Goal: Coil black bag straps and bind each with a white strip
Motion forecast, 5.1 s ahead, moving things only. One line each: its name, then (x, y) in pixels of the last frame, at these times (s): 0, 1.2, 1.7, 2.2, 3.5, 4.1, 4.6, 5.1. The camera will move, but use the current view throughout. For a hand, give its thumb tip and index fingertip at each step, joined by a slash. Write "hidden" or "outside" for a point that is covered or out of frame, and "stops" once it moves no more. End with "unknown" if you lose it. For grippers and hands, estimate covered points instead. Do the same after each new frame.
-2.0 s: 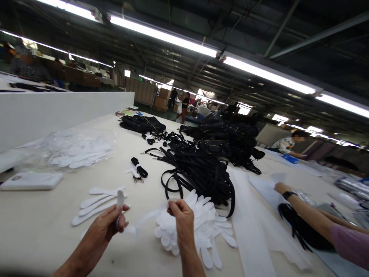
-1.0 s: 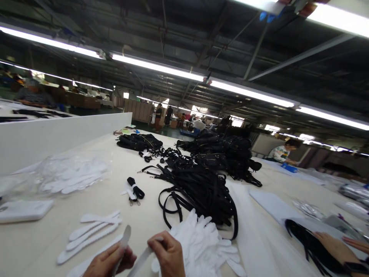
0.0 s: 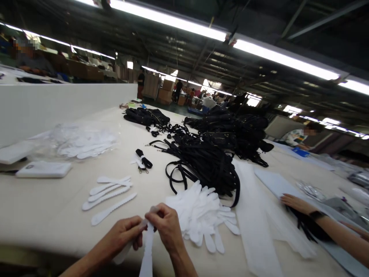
white strip: (114, 208) (114, 208) (114, 208) (114, 208) (131, 238) (132, 236) (132, 235) (131, 233)
pile of white strips: (199, 213) (199, 213) (200, 214) (212, 211) (206, 213) stops
left hand: (147, 225)/(145, 236) (119, 218)/(120, 221) unknown
right hand: (148, 214)/(151, 218) (197, 192)/(198, 194) (152, 222)/(158, 212) (184, 218)/(182, 206) (145, 219)/(141, 216) (147, 212)/(145, 219) (148, 211)/(148, 220) (146, 214)/(146, 217)

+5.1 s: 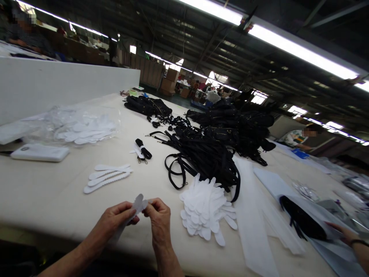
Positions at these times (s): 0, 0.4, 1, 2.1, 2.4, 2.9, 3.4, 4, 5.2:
white strip: (128, 220) (128, 221) (124, 212) (127, 221) (128, 220) (126, 222) (125, 222) (130, 218) (127, 217)
white strip: hidden (137, 215) (137, 212) (141, 214) (140, 215) (139, 217) (138, 216) (137, 223) (139, 234)
left hand: (137, 207)/(140, 210) (135, 208)/(138, 206) (130, 199)/(131, 200) (144, 210)/(145, 206) (145, 207)/(142, 212) (142, 210)/(143, 213) (142, 208)/(141, 214) (144, 208)/(145, 206) (146, 205)/(142, 211)
right hand: (144, 202)/(144, 206) (146, 203)/(147, 206) (152, 201)/(152, 204) (152, 204)/(150, 205) (149, 206)/(146, 208) (151, 202)/(149, 205) (149, 200)/(145, 201) (147, 202)/(147, 205) (152, 208)/(154, 206)

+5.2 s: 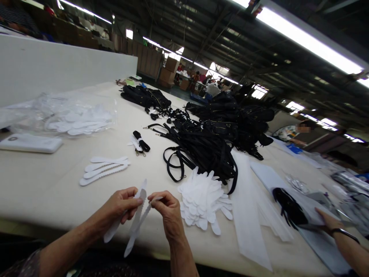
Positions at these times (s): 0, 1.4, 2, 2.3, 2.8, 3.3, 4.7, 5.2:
white strip: (126, 211) (134, 206) (126, 210) (126, 223) (127, 219) (133, 216) (167, 206) (167, 206)
white strip: (138, 227) (175, 195) stops
white strip: hidden hidden (137, 233) (129, 234) (134, 237) (133, 232) (169, 211) (169, 211)
left hand: (145, 198)/(141, 204) (142, 195)/(143, 201) (134, 194)/(134, 206) (137, 205)/(137, 212) (136, 204)/(135, 213) (132, 202)/(135, 218) unknown
right hand: (151, 202)/(153, 200) (150, 185)/(147, 189) (140, 193)/(138, 190) (139, 193)/(139, 199) (140, 196)/(136, 197) (141, 193)/(143, 198) (226, 205)/(227, 201) (208, 201)/(222, 201)

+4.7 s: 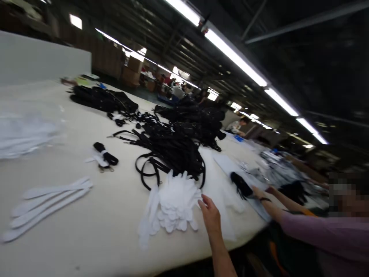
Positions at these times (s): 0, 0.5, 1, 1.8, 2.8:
pile of white strips: (178, 202) (178, 202) (183, 204) (183, 208) (194, 202)
right hand: (202, 201)/(202, 196) (186, 201)/(198, 197) (195, 202)/(196, 201) (192, 206)/(191, 208) (189, 199)/(193, 193)

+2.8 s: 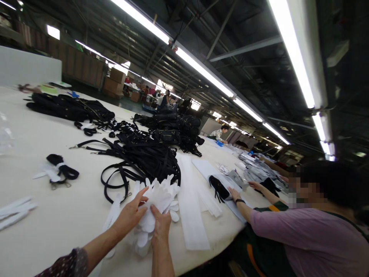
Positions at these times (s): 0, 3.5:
left hand: (144, 205)/(147, 187) outside
right hand: (153, 204)/(161, 197) (66, 231)/(64, 230)

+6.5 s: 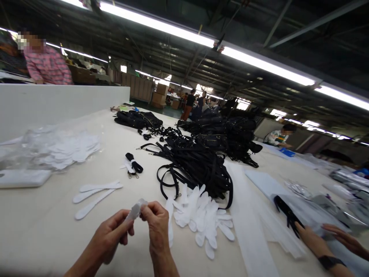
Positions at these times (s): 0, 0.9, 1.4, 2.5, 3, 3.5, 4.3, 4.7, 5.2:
thin stack of white strips: (125, 227) (129, 228) (134, 235) hidden hidden (114, 230) (110, 240) (118, 253) hidden
white strip: hidden (142, 214) (151, 225) (176, 242) hidden hidden hidden hidden hidden
black bag strap: (168, 181) (168, 181) (168, 181) (168, 181) (166, 181) (159, 169) stops
white strip: hidden hidden hidden hidden hidden hidden (123, 228) (131, 223) (145, 225)
left hand: (134, 217)/(136, 218) (135, 226)/(137, 231) (137, 227)/(141, 224) unknown
right hand: (142, 204)/(141, 211) (139, 217)/(140, 219) (163, 213)/(162, 219) (174, 232)/(173, 222) (167, 200)/(163, 198) (145, 180)/(144, 175) (131, 215)/(131, 217) (130, 219)/(134, 224) (165, 208)/(161, 203)

